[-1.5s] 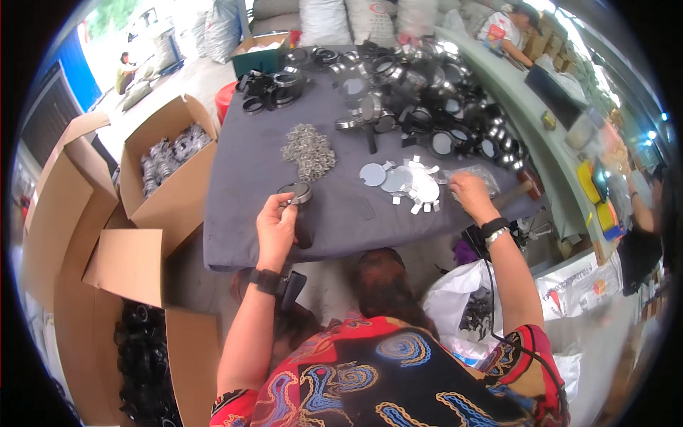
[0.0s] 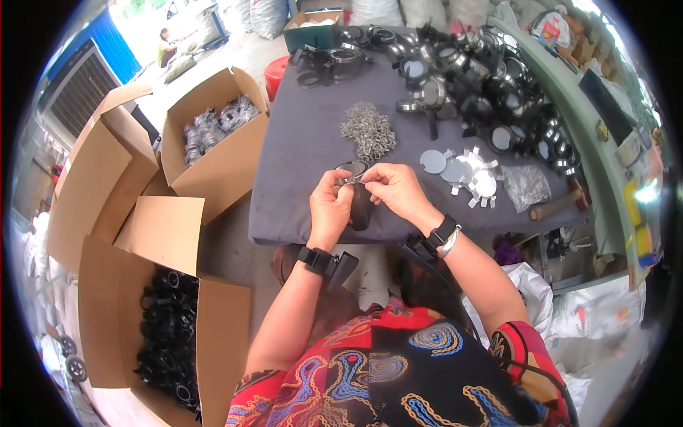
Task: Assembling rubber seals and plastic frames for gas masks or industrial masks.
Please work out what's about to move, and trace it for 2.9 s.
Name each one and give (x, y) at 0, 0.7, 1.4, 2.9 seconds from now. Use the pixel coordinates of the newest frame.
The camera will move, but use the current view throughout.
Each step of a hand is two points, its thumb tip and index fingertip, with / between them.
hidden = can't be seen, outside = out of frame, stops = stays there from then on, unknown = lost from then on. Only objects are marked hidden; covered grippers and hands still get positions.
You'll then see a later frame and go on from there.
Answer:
right hand: (369, 184)/(363, 182) (364, 179)/(358, 169) (361, 180)/(352, 164) (420, 194)/(427, 180)

